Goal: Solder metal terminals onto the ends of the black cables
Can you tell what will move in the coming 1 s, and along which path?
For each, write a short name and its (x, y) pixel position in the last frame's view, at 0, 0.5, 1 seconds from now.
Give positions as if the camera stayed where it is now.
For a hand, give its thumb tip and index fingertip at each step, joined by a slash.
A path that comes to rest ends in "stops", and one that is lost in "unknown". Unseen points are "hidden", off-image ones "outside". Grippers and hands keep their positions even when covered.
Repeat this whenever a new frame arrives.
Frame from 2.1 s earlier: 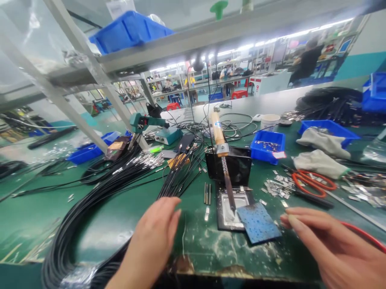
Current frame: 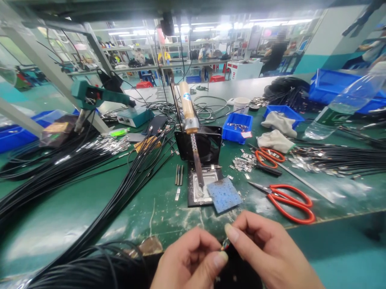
right hand: (224, 226)/(235, 249) (221, 230)/(236, 255) (220, 237)/(232, 258)

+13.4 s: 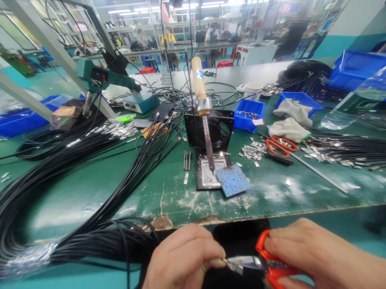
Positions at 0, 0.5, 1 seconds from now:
left hand: (211, 254)/(230, 267) (211, 251)/(226, 265) (209, 250)/(222, 260)

